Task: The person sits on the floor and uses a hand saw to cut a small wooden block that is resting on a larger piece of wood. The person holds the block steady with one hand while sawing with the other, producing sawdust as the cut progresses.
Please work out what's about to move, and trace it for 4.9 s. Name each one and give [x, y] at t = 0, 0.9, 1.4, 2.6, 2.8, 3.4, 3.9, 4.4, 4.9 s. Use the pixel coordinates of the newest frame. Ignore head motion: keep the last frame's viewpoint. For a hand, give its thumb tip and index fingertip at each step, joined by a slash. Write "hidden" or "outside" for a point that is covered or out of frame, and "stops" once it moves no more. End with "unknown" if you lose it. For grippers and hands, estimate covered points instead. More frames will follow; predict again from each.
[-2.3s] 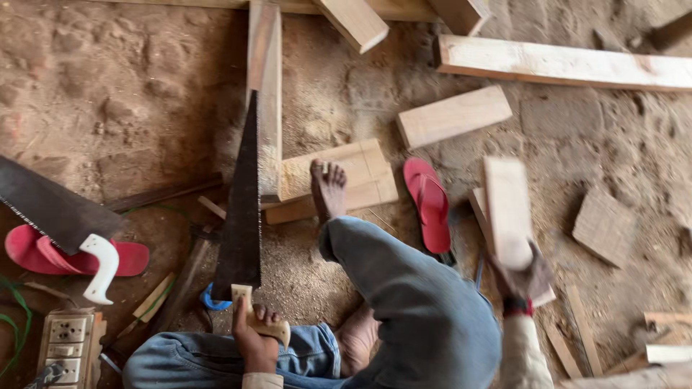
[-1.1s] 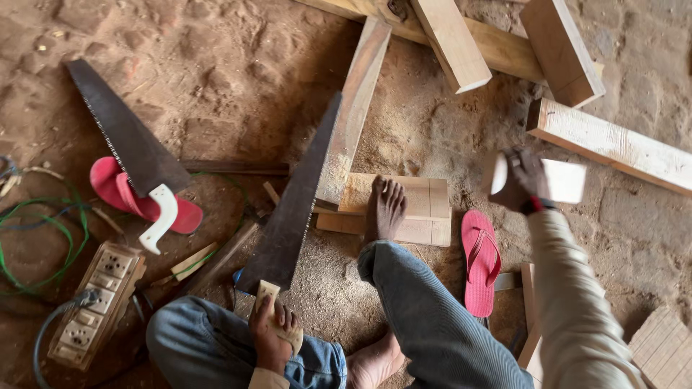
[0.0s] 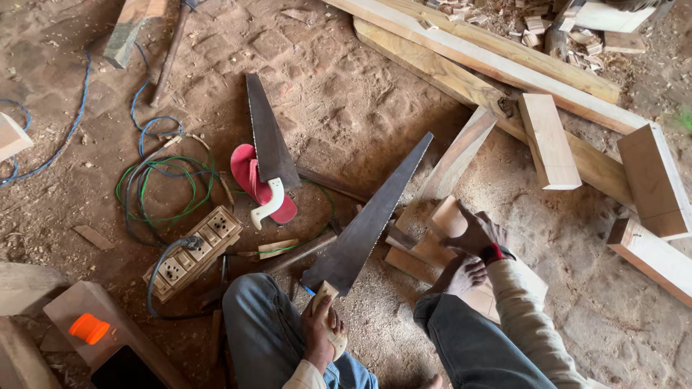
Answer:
hand saw with wooden handle: [362, 238] [412, 243] [416, 248] [389, 218] [390, 228] [402, 244] [419, 228] [407, 242] [408, 238]
pale wooden block with pencil lines: [489, 254] [481, 246] [481, 246] [481, 254] [478, 253] [468, 245] stops
left hand: [328, 299]/[332, 296] [335, 301]/[349, 287] [351, 303]/[360, 291] [362, 285]/[359, 260] [363, 295]/[362, 273] [375, 294]/[375, 278] [397, 269]/[392, 259] [382, 282]/[378, 283] [383, 280]/[382, 269]
right hand: [443, 246]/[461, 199] [583, 174]/[551, 165] [528, 184]/[520, 190] [435, 252]/[463, 209] [437, 255]/[459, 209] [428, 250]/[450, 203] [426, 254]/[448, 207] stops

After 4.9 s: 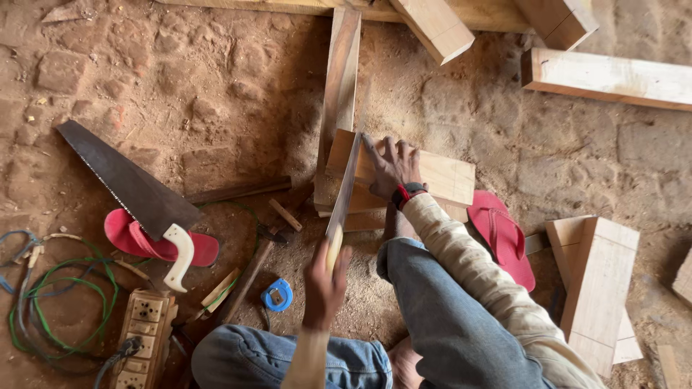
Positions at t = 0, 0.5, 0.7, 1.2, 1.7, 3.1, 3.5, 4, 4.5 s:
hand saw with wooden handle: [345, 194] [350, 146] [338, 192] [354, 138] [339, 213] [333, 234] [352, 153] [347, 177] [335, 236]
left hand: [344, 248]/[339, 237] [353, 200]/[342, 192] [338, 257]/[328, 241] [355, 191]/[345, 182] [339, 276]/[330, 260] [330, 315]/[318, 292] [355, 200]/[351, 191] [350, 230]/[346, 218] [330, 321]/[317, 297]
right hand: [373, 191]/[367, 137] [371, 189]/[367, 137] [373, 188]/[365, 135] [369, 191]/[364, 136] [365, 192]/[365, 137] [365, 190]/[364, 140] [367, 186]/[363, 137] [368, 177]/[364, 136] [369, 180]/[365, 138]

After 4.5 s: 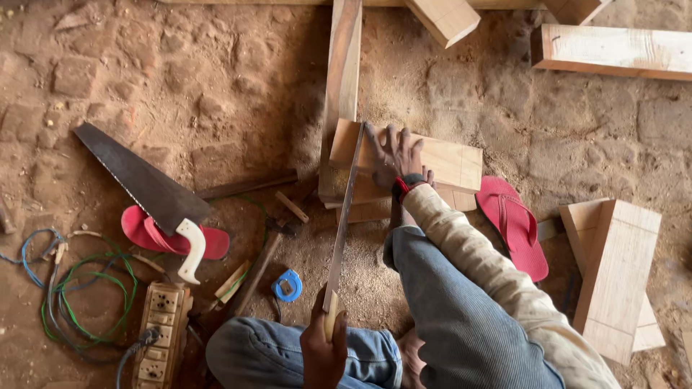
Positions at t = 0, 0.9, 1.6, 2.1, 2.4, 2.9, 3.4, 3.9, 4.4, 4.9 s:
hand saw with wooden handle: [343, 227] [349, 183] [347, 194] [342, 223] [353, 155] [342, 226] [350, 189] [359, 127] [344, 214] [342, 224]
left hand: [340, 310]/[327, 287] [352, 242]/[342, 222] [351, 244]/[345, 233] [344, 303]/[329, 281] [355, 208]/[352, 202] [343, 304]/[328, 282] [356, 244]/[346, 227] [362, 182]/[357, 179] [346, 280]/[332, 255] [342, 297]/[328, 272]
right hand: [378, 170]/[371, 127] [378, 174]/[369, 127] [380, 171]/[370, 128] [379, 170]/[369, 125] [376, 168]/[368, 124] [377, 171]/[371, 127] [378, 170]/[370, 123] [377, 172]/[371, 126] [380, 154]/[369, 120] [385, 165]/[375, 129]

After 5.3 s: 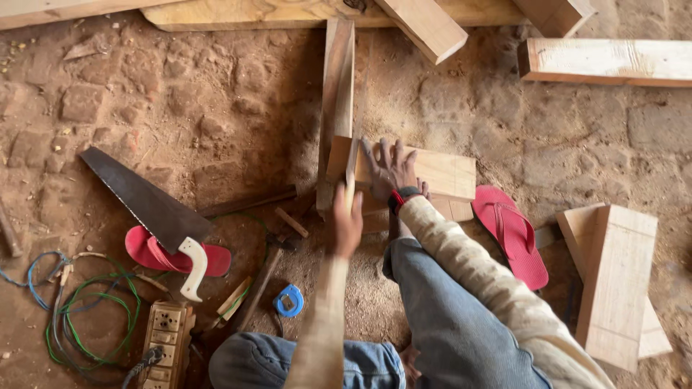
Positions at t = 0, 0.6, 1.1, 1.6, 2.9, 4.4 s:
hand saw with wooden handle: [354, 151] [346, 213] [343, 250] [352, 175] [351, 169] [355, 147]
left hand: [359, 201]/[352, 197] [351, 266]/[345, 255] [342, 321]/[337, 308] [357, 228]/[352, 223] [357, 219]/[353, 214] [359, 202]/[354, 196]

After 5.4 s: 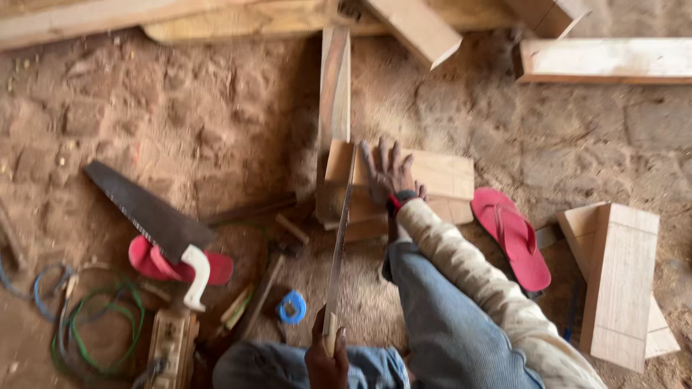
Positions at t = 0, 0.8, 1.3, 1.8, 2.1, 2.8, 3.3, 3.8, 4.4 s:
hand saw with wooden handle: [341, 243] [346, 187] [347, 172] [334, 253] [349, 158] [349, 154] [338, 248] [342, 218] [351, 151]
left hand: [340, 323]/[325, 301] [353, 249]/[348, 233] [351, 223]/[345, 210] [335, 329]/[328, 313] [353, 209]/[346, 203] [353, 213]/[348, 203] [340, 321]/[338, 315] [347, 285]/[335, 267] [355, 211]/[350, 211]

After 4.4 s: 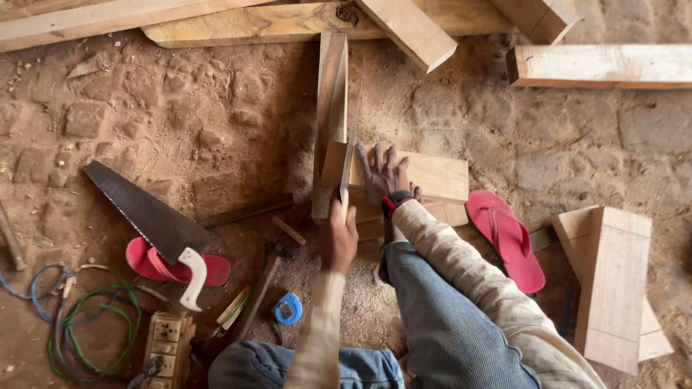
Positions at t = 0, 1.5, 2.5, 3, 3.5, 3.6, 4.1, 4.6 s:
hand saw with wooden handle: [348, 153] [348, 159] [326, 254] [347, 166] [339, 212] [348, 164] [330, 248] [349, 148]
left hand: [352, 213]/[347, 213] [350, 216]/[344, 209] [317, 337]/[308, 317] [350, 219]/[339, 197] [341, 272]/[330, 249] [351, 214]/[340, 194] [333, 327]/[317, 302] [353, 207]/[339, 185]
right hand: [375, 177]/[365, 147] [366, 184]/[363, 146] [372, 168]/[361, 131] [367, 176]/[363, 137] stops

